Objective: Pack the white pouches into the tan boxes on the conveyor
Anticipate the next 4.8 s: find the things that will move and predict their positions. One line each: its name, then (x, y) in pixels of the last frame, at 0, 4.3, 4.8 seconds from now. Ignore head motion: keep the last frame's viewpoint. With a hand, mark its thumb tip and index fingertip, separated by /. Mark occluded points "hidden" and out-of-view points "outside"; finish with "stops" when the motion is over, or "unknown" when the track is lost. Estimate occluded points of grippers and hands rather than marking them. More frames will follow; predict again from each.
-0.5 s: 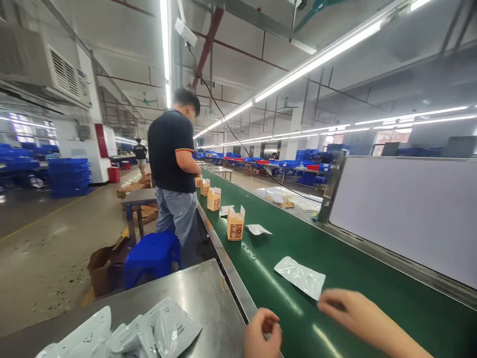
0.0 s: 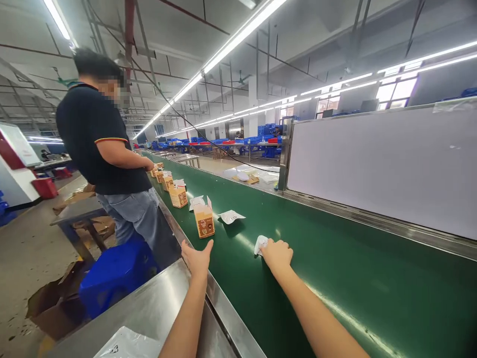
tan printed box: (178, 195) (207, 221) (224, 233)
white pouch: (231, 216) (303, 267) (331, 296)
left hand: (209, 240)/(184, 240) (215, 231)/(184, 227) (227, 248)/(210, 237)
right hand: (264, 247)/(271, 246) (309, 265)/(315, 258) (342, 304)/(348, 292)

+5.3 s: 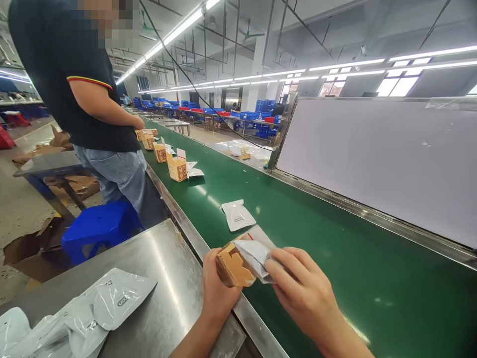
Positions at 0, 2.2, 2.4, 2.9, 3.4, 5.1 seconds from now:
tan printed box: (177, 168) (177, 168) (196, 179) (210, 181) (269, 266) hidden
white pouch: (238, 214) (238, 214) (288, 245) (314, 217) (303, 278) hidden
white pouch: (195, 172) (195, 172) (195, 172) (195, 172) (195, 172) (250, 216)
left hand: (238, 273)/(222, 249) (205, 220)/(192, 214) (199, 192)/(173, 185) (210, 201)/(196, 187) (241, 273)/(237, 245) (194, 187)/(168, 178)

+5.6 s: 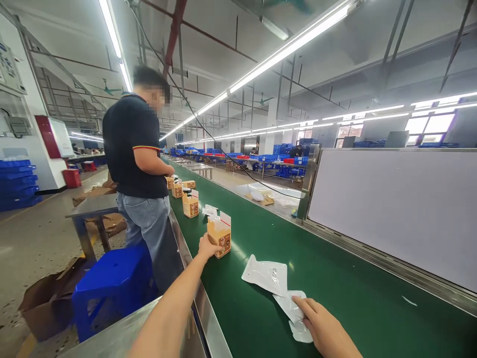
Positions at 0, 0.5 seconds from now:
tan printed box: (219, 236) outside
left hand: (219, 243)/(211, 235) (271, 347)/(255, 302)
right hand: (309, 318)/(290, 299) outside

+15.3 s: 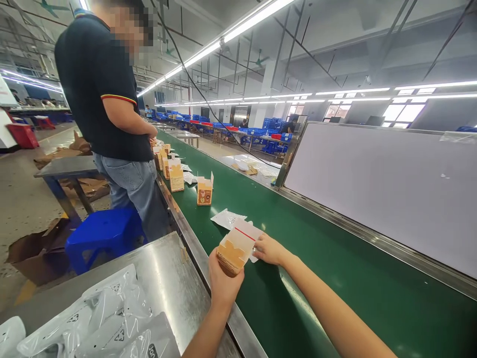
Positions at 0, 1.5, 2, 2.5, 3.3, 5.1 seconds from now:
tan printed box: (235, 251) (300, 307) hidden hidden hidden hidden
tan printed box: (204, 191) (204, 191) (204, 191) (234, 217) (261, 275) hidden
white pouch: (226, 219) (226, 219) (226, 219) (226, 219) (367, 334) hidden
tan printed box: (177, 178) (177, 178) (177, 178) (177, 178) (177, 178) (224, 232)
left hand: (238, 265)/(219, 248) (285, 316)/(278, 280) (246, 243)/(230, 229) (237, 222)/(227, 202) (253, 284)/(246, 257) (227, 247)/(216, 228)

